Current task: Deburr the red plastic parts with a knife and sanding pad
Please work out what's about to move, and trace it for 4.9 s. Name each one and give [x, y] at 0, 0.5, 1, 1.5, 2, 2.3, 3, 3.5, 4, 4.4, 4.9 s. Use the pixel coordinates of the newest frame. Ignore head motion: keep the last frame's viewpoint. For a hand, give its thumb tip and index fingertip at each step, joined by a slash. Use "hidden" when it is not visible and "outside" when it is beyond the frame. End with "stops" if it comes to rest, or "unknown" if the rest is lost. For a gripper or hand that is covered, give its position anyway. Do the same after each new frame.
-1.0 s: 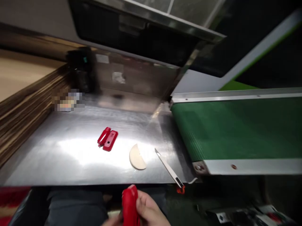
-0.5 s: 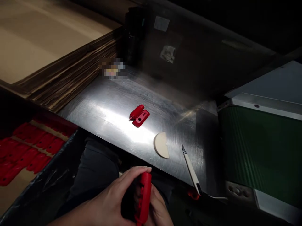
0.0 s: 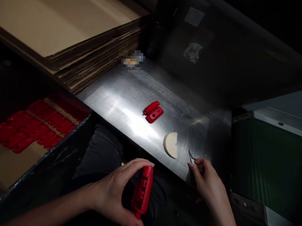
red plastic part: [143, 190] [129, 194] [124, 199] [125, 198] [127, 199] [130, 191] [134, 164] [134, 139] stops
white-handled knife: [193, 163] [164, 186] [146, 183] [143, 185] [146, 188] [162, 175] [201, 160] stops
beige half-round sanding pad: [171, 144] [171, 144] [171, 144] [171, 144] [171, 144] [171, 144] [171, 144] [169, 141] [156, 150] stops
left hand: outside/[151, 163] outside/[140, 164] outside/[139, 167] outside/[139, 168] outside/[142, 170] outside/[143, 163] [126, 183]/[135, 142] [137, 151]/[130, 125] [145, 156]/[132, 128] stops
right hand: [192, 161]/[196, 163] [162, 183]/[156, 186] [142, 184]/[144, 200] [140, 183]/[143, 202] [142, 186]/[146, 207] [159, 169]/[154, 180] [198, 158]/[194, 151] [168, 145]/[173, 144] [154, 155]/[150, 156] [153, 156]/[149, 156] [150, 157]/[148, 156]

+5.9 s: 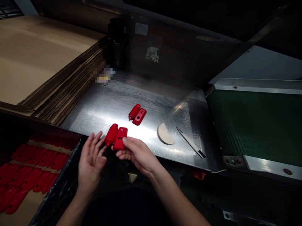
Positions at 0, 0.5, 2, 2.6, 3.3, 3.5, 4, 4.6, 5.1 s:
red plastic part: [117, 137] [108, 123] stops
red plastic part: [137, 114] [137, 114] [137, 190] [134, 197] [133, 197] [133, 200] [133, 202] [134, 198] [135, 195]
white-handled knife: [191, 143] [191, 143] [158, 171] [144, 176] [142, 176] [143, 181] [143, 183] [146, 177] [145, 176]
left hand: [105, 152]/[97, 133] [107, 167]/[108, 164] outside/[140, 160] outside/[136, 163] outside/[136, 163] outside/[138, 165] outside/[139, 169] outside/[139, 165] [138, 221]/[139, 163]
right hand: [121, 136]/[115, 144] [134, 125]/[143, 105] [160, 170]/[157, 178] [145, 177]/[148, 189] [145, 178]/[148, 192] [146, 183]/[148, 195] [146, 183]/[147, 196] [148, 179]/[149, 191] [150, 178]/[150, 189]

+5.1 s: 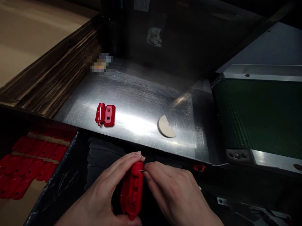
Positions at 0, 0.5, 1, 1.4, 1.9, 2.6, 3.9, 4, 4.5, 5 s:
red plastic part: [132, 190] [133, 194] [134, 193] [136, 182] [135, 182] [135, 184] [136, 181] [136, 179] [125, 161] [128, 144]
white-handled knife: [143, 170] [144, 176] [146, 176] [151, 173] [156, 170] [172, 159] [178, 152] [188, 144] [189, 124] [189, 124]
beige half-round sanding pad: [166, 127] [166, 127] [166, 127] [166, 127] [166, 127] [166, 127] [166, 127] [166, 127] [164, 126] [147, 151]
left hand: [136, 215]/[137, 157] [134, 217]/[140, 163] [134, 211]/[141, 163] [136, 193]/[143, 159] [138, 199]/[141, 157] [135, 194]/[143, 162] [140, 216]/[137, 153] [139, 219]/[135, 152] [115, 187]/[122, 137] [135, 153]/[122, 131]
right hand: [148, 173]/[149, 184] [148, 179]/[150, 192] [147, 175]/[153, 192] [150, 167]/[147, 172] [143, 170]/[147, 167] [158, 154]/[160, 154] [166, 146]/[165, 147] [177, 137]/[175, 136] [167, 127]/[171, 122] [149, 152]/[148, 154]

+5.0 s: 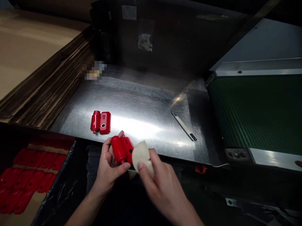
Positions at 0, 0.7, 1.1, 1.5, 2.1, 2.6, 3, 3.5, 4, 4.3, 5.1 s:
beige half-round sanding pad: [142, 157] [144, 152] [140, 158] [141, 157] [139, 159] [138, 163] [149, 154] [157, 131] [160, 131] stops
left hand: [129, 160]/[116, 138] [134, 158]/[117, 139] [133, 158]/[117, 139] [133, 158]/[117, 139] [132, 159]/[116, 139] [131, 158]/[116, 138] [131, 158]/[117, 138] [124, 156]/[116, 136] [123, 155]/[117, 135] [123, 155]/[118, 135] [119, 155]/[116, 136]
right hand: [143, 158]/[143, 160] [143, 161]/[141, 162] [141, 160]/[140, 160] [142, 160]/[140, 159] [142, 159]/[141, 161] [142, 162]/[141, 162] [146, 157]/[148, 160] [157, 136]/[161, 132] [165, 173]/[165, 184] [188, 166]/[190, 170] [187, 159]/[191, 164]

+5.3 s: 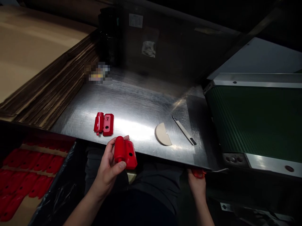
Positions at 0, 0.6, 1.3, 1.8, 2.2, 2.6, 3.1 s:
red plastic part: [125, 153] [126, 153] [117, 178] [118, 176] [116, 174] [116, 175] [124, 179]
orange air blow gun: [199, 173] [194, 176] [181, 184] [166, 202] [165, 198] [172, 200] [185, 203]
left hand: [126, 158]/[120, 138] [129, 159]/[121, 137] [106, 173]/[126, 160] [117, 166]/[126, 167] [116, 164]/[126, 167] [116, 164]/[124, 167] [129, 191]/[126, 164]

